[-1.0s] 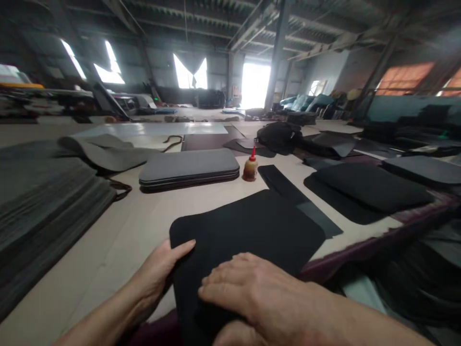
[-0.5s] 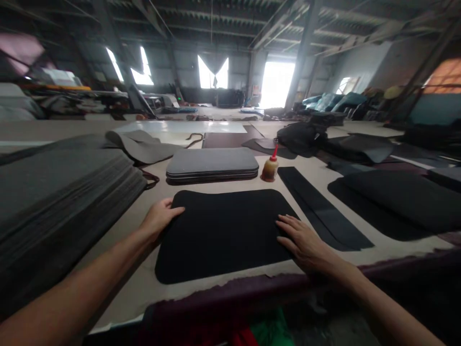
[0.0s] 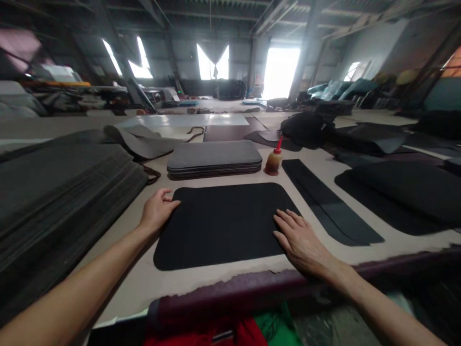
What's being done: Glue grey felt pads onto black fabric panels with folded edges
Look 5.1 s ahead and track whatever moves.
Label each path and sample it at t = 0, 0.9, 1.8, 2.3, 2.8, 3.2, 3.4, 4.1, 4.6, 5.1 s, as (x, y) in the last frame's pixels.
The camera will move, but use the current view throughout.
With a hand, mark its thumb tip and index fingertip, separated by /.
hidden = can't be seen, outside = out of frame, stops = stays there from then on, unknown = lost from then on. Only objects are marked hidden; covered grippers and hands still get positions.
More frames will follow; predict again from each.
glue bottle with red nozzle: (274, 161) (274, 161) (253, 173) (233, 185) (184, 216) (178, 221) (178, 224) (171, 227) (169, 223) (170, 218)
left hand: (181, 200)/(172, 190) (249, 247)/(250, 231) (241, 247)/(249, 234) (251, 248)/(250, 237) (252, 246)/(250, 238) (251, 247)/(251, 238) stops
right hand: (277, 232)/(273, 218) (303, 183)/(298, 183) unknown

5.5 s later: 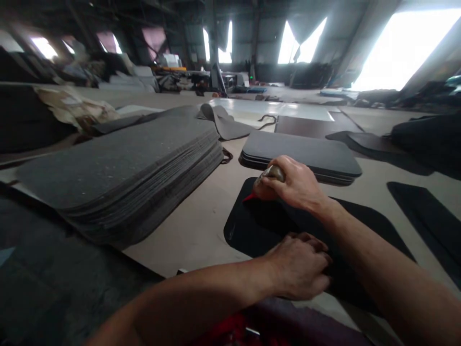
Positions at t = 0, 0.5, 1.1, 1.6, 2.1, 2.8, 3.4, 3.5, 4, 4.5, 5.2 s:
glue bottle with red nozzle: (267, 185) (273, 170) (266, 202) (270, 177) (292, 169) (418, 201) outside outside outside outside (434, 295)
left hand: (333, 280)/(330, 265) (335, 283)/(329, 266) (335, 282)/(332, 266) (335, 283)/(330, 266) (334, 282)/(333, 266) (324, 274)/(335, 264) (322, 270)/(332, 262) (322, 271)/(333, 262) (325, 271)/(331, 261) (325, 272)/(331, 261) (289, 306)/(293, 284)
right hand: (264, 178)/(267, 171) (273, 163)/(278, 157) (265, 194)/(267, 186) (271, 172)/(273, 165) (290, 161)/(294, 157) (421, 191)/(426, 187) outside outside outside outside (440, 288)/(440, 273)

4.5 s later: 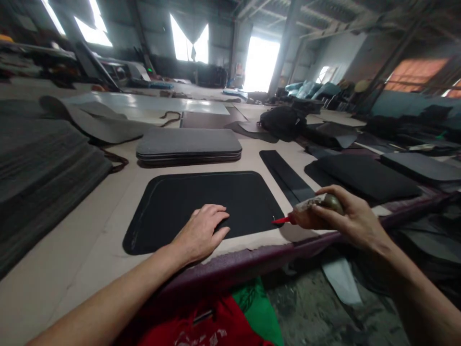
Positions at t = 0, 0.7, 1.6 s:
glue bottle with red nozzle: (313, 211) (260, 206) (160, 209)
left hand: (226, 228)/(229, 218) (197, 271)/(200, 252) (197, 273)/(199, 257)
right hand: (312, 205)/(314, 199) (259, 201)/(261, 193) (158, 204)/(159, 193)

